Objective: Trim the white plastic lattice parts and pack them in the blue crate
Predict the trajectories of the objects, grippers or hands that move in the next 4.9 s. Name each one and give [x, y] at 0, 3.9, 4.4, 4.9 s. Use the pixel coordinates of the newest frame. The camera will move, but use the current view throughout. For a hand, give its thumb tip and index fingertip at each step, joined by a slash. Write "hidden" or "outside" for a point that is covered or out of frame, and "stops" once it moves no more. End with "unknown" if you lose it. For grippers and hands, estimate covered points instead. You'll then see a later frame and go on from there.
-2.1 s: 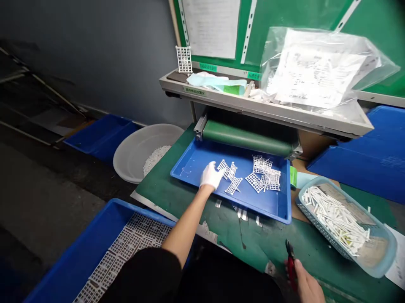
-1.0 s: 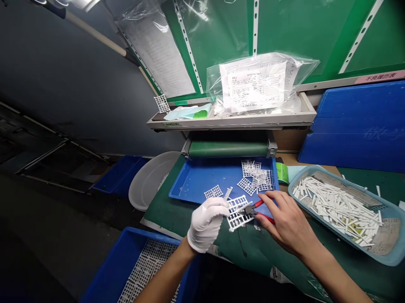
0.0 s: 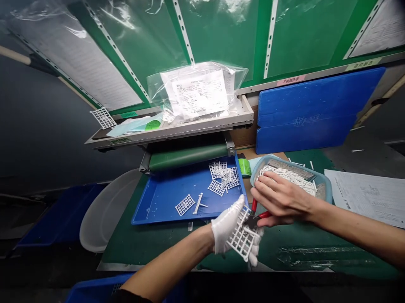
red-handled cutting pliers: [255, 215] hidden hidden [221, 228]
white plastic lattice part: [185, 205] [185, 205] [185, 203] [207, 198]
left hand: [244, 191]/[258, 220] [129, 293]/[135, 284] [184, 208]/[184, 214] unknown

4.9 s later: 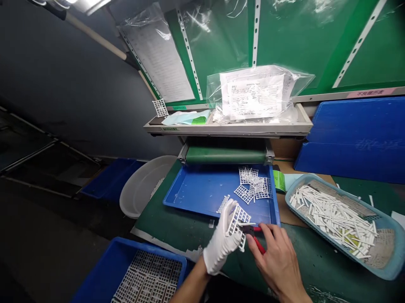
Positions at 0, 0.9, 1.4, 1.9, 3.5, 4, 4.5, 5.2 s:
red-handled cutting pliers: [253, 234] [317, 230] [352, 229] [336, 216] hidden hidden [264, 232] [287, 245]
white plastic lattice part: [240, 198] [310, 202] [339, 223] hidden [173, 271] hidden hidden hidden
white plastic lattice part: [223, 204] [223, 204] [223, 204] [223, 204] [223, 204] [223, 204] [237, 208] [263, 255]
right hand: [250, 239]/[259, 225] [314, 224]/[315, 234] [344, 235]/[355, 212] [339, 217]/[345, 242] unknown

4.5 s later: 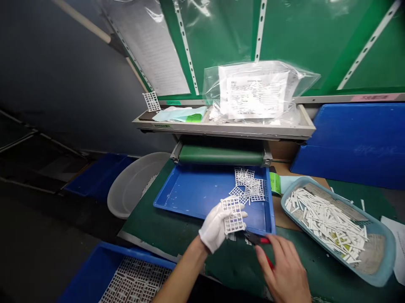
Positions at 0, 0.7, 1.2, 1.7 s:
red-handled cutting pliers: [259, 242] [285, 262] [323, 230] [345, 241]
white plastic lattice part: [232, 215] [258, 267] [287, 255] [314, 245]
left hand: [233, 210]/[235, 199] [270, 226]/[295, 273] unknown
right hand: [261, 252]/[267, 238] [288, 280]/[283, 233] [320, 230]/[332, 235] [340, 249]/[346, 222]

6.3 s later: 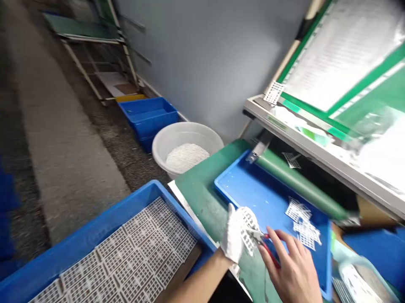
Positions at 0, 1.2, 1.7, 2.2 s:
red-handled cutting pliers: [263, 241] outside outside outside
white plastic lattice part: [247, 230] outside outside outside
left hand: [237, 203]/[258, 212] [383, 281]/[390, 300] outside outside
right hand: [266, 253]/[272, 233] outside outside outside

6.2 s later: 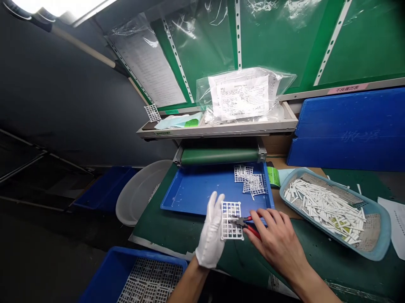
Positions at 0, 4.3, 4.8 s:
blue plastic cover board: [354, 130] [188, 248] outside

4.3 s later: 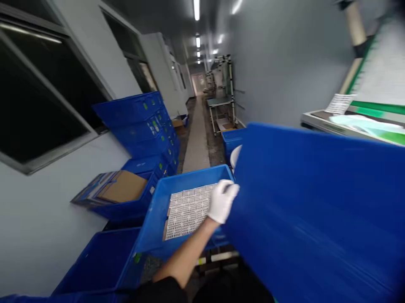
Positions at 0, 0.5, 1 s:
blue plastic cover board: [316, 210] [196, 203] [196, 209]
left hand: [236, 188]/[235, 190] [162, 209]/[159, 206] [178, 215]/[174, 207]

